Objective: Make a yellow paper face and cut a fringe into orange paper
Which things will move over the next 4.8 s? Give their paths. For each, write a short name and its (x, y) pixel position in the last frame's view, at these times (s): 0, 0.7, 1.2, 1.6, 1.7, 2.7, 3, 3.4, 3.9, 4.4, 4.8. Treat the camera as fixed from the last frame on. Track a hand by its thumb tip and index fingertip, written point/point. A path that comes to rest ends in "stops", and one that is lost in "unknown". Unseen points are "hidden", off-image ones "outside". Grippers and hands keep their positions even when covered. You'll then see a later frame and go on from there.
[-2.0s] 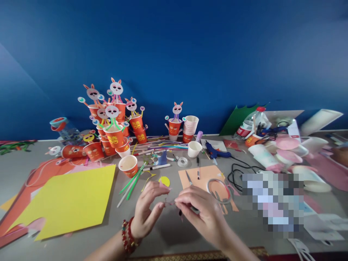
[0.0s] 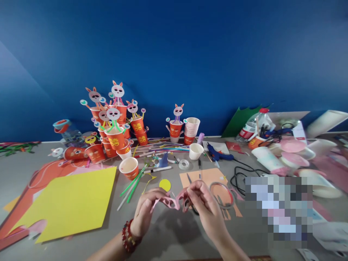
small pink paper scrap with cut-out holes: (176, 204) (177, 196) (184, 190) (177, 207) (170, 205) hidden hidden hidden hidden hidden hidden
large yellow paper sheet: (74, 202) (74, 202) (74, 202) (74, 202) (74, 202) (74, 202) (74, 202) (74, 202) (71, 196) (29, 196) outside
large pink paper sheet: (87, 170) (87, 170) (87, 170) (87, 170) (87, 170) (87, 170) (87, 170) (87, 170) (87, 170) (87, 170) (85, 186)
left hand: (151, 198)/(168, 203) (165, 193)/(166, 203) (159, 185)/(164, 182) (160, 188)/(165, 183) (160, 190)/(168, 188) unknown
right hand: (190, 189)/(188, 194) (190, 185)/(187, 189) (195, 183)/(190, 183) (187, 188)/(183, 194) (178, 189)/(173, 191) (170, 201)/(164, 199) (168, 204)/(162, 203) (168, 201)/(163, 199) (168, 198)/(163, 199) (101, 230)/(98, 229) (79, 210)/(80, 209)

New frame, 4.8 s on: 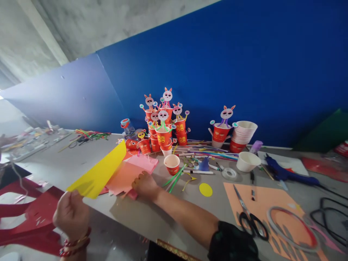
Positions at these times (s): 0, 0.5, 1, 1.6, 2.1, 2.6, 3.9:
large yellow paper sheet: (102, 172) (129, 177) (133, 177) stops
large pink paper sheet: (139, 170) (163, 227) (203, 230) (208, 230) (207, 218) (209, 218) (205, 216)
left hand: (79, 193)/(80, 191) (122, 203)/(129, 197) outside/(182, 235) (184, 260)/(193, 253) (184, 222)/(187, 227) (192, 232)/(190, 234) (184, 249)/(189, 243)
right hand: (135, 186)/(136, 186) (187, 248)/(175, 255) (242, 249)/(220, 237) outside (244, 247)/(238, 246) (240, 256)/(241, 260) (229, 255)/(224, 242)

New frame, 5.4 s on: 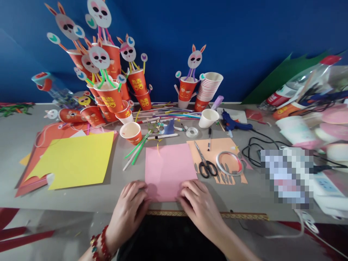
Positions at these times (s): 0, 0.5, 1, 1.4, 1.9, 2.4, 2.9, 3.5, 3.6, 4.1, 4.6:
large pink paper sheet: (170, 173) (170, 172) (170, 172) (170, 172) (170, 172) (170, 171) (169, 175) (170, 177) (170, 177) (171, 167) (172, 165)
left hand: (147, 198)/(148, 200) (148, 197)/(147, 200) (147, 196)/(146, 193) (142, 206)/(163, 201) (150, 215)/(163, 202) (141, 211)/(153, 201) (139, 216)/(151, 203) (137, 219)/(150, 205) (138, 219)/(149, 205) (144, 201)/(155, 189) (147, 182)/(156, 173)
right hand: (181, 194)/(182, 200) (180, 192)/(181, 196) (179, 192)/(180, 196) (179, 191)/(180, 194) (177, 194)/(172, 192) (183, 210)/(174, 200) (187, 210)/(176, 201) (192, 214)/(181, 203) (191, 213)/(182, 204) (159, 189)/(155, 186) (151, 188)/(151, 187)

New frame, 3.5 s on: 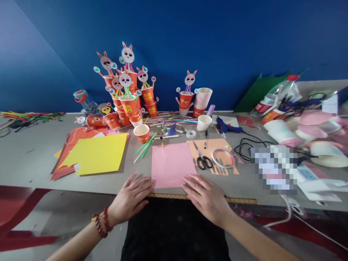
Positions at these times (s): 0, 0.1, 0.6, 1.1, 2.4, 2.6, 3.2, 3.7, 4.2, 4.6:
large pink paper sheet: (172, 165) (172, 166) (173, 158) (174, 157) (174, 155) stops
left hand: (146, 198)/(156, 187) (146, 199)/(156, 188) (152, 185)/(160, 175) (154, 169)/(162, 163) (158, 174)/(163, 162) (157, 174)/(163, 163) (152, 171)/(162, 160) (155, 171)/(163, 161) (155, 173)/(162, 161) (159, 174)/(163, 160)
right hand: (191, 194)/(182, 186) (190, 193)/(182, 186) (163, 176)/(161, 173) (158, 174)/(157, 174) (169, 174)/(166, 165) (177, 172)/(170, 164) (164, 174)/(159, 169) (159, 174)/(157, 176) (161, 174)/(159, 175) (161, 172)/(159, 168)

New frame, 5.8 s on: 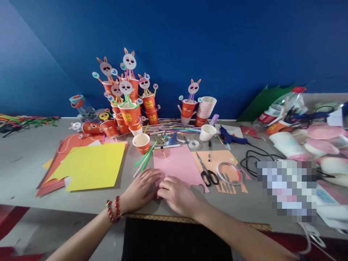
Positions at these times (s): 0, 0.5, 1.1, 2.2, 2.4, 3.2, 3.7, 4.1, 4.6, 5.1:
narrow pink paper strip: hidden (160, 197) (164, 199) (170, 202) (173, 205) (181, 206) (188, 214) (204, 214) (202, 207) (217, 178)
left hand: (156, 189)/(164, 176) (157, 190)/(164, 175) (156, 190)/(165, 183) (165, 185)/(182, 177) (165, 185)/(182, 177) (171, 184)/(183, 177) (171, 184)/(182, 178) (177, 201)/(184, 175) (182, 205)/(184, 176) (180, 201)/(182, 179)
right hand: (161, 193)/(161, 196) (163, 196)/(162, 199) (167, 197)/(166, 202) (172, 196)/(173, 198) (176, 200)/(175, 201) (186, 193)/(181, 193) (192, 198)/(188, 201) (208, 202)/(201, 202) (192, 206)/(193, 209) (212, 182)/(209, 182)

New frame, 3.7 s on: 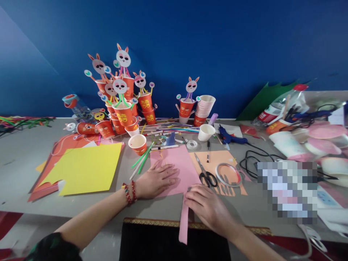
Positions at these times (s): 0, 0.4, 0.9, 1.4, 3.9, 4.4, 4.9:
large pink paper sheet: (174, 170) (174, 173) (174, 173) (175, 175) (88, 157) stops
narrow pink paper strip: (184, 219) (201, 220) (199, 213) (215, 182) hidden (194, 190) (175, 174)
left hand: (168, 186)/(180, 180) (173, 205)/(181, 178) (179, 209)/(182, 179) (177, 205)/(179, 181) (74, 156)/(67, 150) (183, 172)/(180, 181) (176, 161)/(174, 168)
right hand: (189, 202)/(185, 205) (206, 207)/(198, 206) (189, 213)/(190, 215) (210, 186)/(206, 186) unknown

